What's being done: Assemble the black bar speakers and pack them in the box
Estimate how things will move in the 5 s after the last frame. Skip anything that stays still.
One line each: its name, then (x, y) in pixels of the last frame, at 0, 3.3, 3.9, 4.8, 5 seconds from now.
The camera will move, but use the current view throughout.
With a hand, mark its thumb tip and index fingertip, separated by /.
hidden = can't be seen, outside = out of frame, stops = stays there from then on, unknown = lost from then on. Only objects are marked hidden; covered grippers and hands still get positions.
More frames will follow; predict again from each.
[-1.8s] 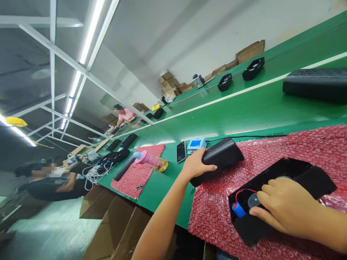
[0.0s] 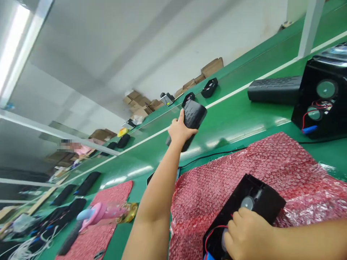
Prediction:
assembled black bar speaker: (190, 123) (220, 123) stops
black speaker base with drivers and battery: (244, 220) (237, 214) (239, 225) (232, 218) (234, 221)
black textured speaker cover: hidden outside (184, 229) outside outside
black textured speaker cover: hidden outside outside (175, 241) (175, 241)
left hand: (197, 131)/(181, 112) outside (185, 194)/(182, 188) unknown
right hand: (218, 252)/(234, 242) (226, 219)/(229, 221) (233, 230)/(230, 234) (237, 246)/(236, 253) (234, 258)/outside

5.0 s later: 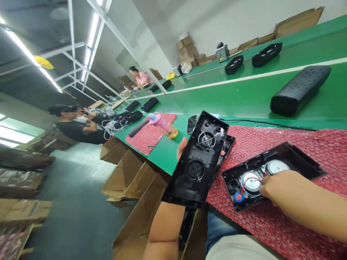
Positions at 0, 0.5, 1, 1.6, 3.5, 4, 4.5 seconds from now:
black speaker base with drivers and battery: (268, 175) (306, 173) (268, 181) (267, 198) (269, 196) (268, 193) (258, 177)
black textured speaker cover: (197, 160) (265, 159) (346, 79) (256, 174) (266, 179) (265, 178) (255, 159)
left hand: (185, 137)/(218, 143) (228, 135)/(244, 134) (256, 218)/(248, 192) (248, 219)/(222, 183) (238, 213)/(225, 177) (238, 214)/(222, 175) (225, 175)/(217, 158)
right hand: (260, 194)/(259, 197) (277, 135)/(236, 165) outside/(275, 118) (283, 195)/(252, 154) unknown

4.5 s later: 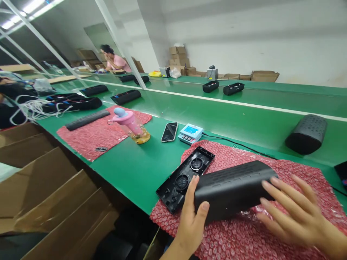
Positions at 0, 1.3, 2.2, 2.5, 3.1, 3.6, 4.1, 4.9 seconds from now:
left hand: (201, 201)/(195, 179) (220, 212)/(219, 171) (222, 214)/(221, 173) (222, 214)/(221, 174) (222, 214)/(220, 173) (222, 214)/(220, 173) (223, 215)/(220, 173) (224, 219)/(220, 174)
right hand: (262, 209)/(255, 197) (256, 202)/(246, 192) (249, 203)/(236, 194) (250, 207)/(235, 196) (256, 201)/(248, 198) (250, 208)/(240, 195) (247, 206)/(235, 194) (236, 205)/(227, 195)

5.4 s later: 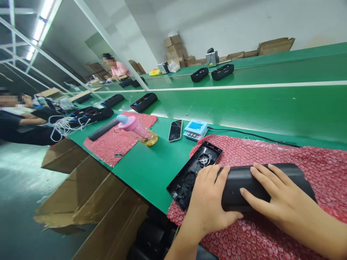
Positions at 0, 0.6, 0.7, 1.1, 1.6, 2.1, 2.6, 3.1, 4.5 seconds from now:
right hand: (263, 198)/(243, 193) (259, 197)/(243, 193) (258, 198)/(242, 193) (259, 198)/(242, 193) (256, 198)/(242, 193) stops

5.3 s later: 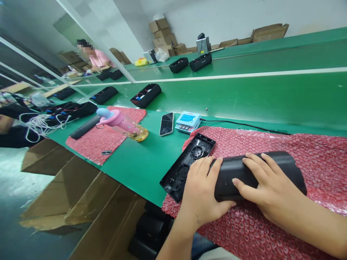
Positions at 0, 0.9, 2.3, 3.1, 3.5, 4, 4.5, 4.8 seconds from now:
left hand: (232, 200)/(222, 161) (238, 194)/(222, 162) (233, 188)/(221, 163) stops
right hand: (248, 186)/(234, 183) (243, 196)/(234, 184) (258, 214)/(236, 189) (261, 206)/(237, 183) (263, 209)/(238, 184) (260, 205)/(237, 182) (261, 205)/(237, 183) (252, 203)/(238, 183)

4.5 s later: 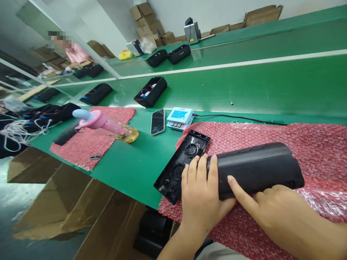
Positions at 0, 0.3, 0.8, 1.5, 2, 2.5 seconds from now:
left hand: (228, 184)/(214, 158) (228, 183)/(214, 158) (228, 183)/(214, 158) (234, 188)/(215, 163) (235, 190)/(215, 162) (237, 191)/(215, 161)
right hand: (259, 203)/(233, 182) (250, 201)/(234, 181) (259, 202)/(234, 182) (270, 208)/(242, 186) (275, 207)/(249, 184) (279, 194)/(253, 180)

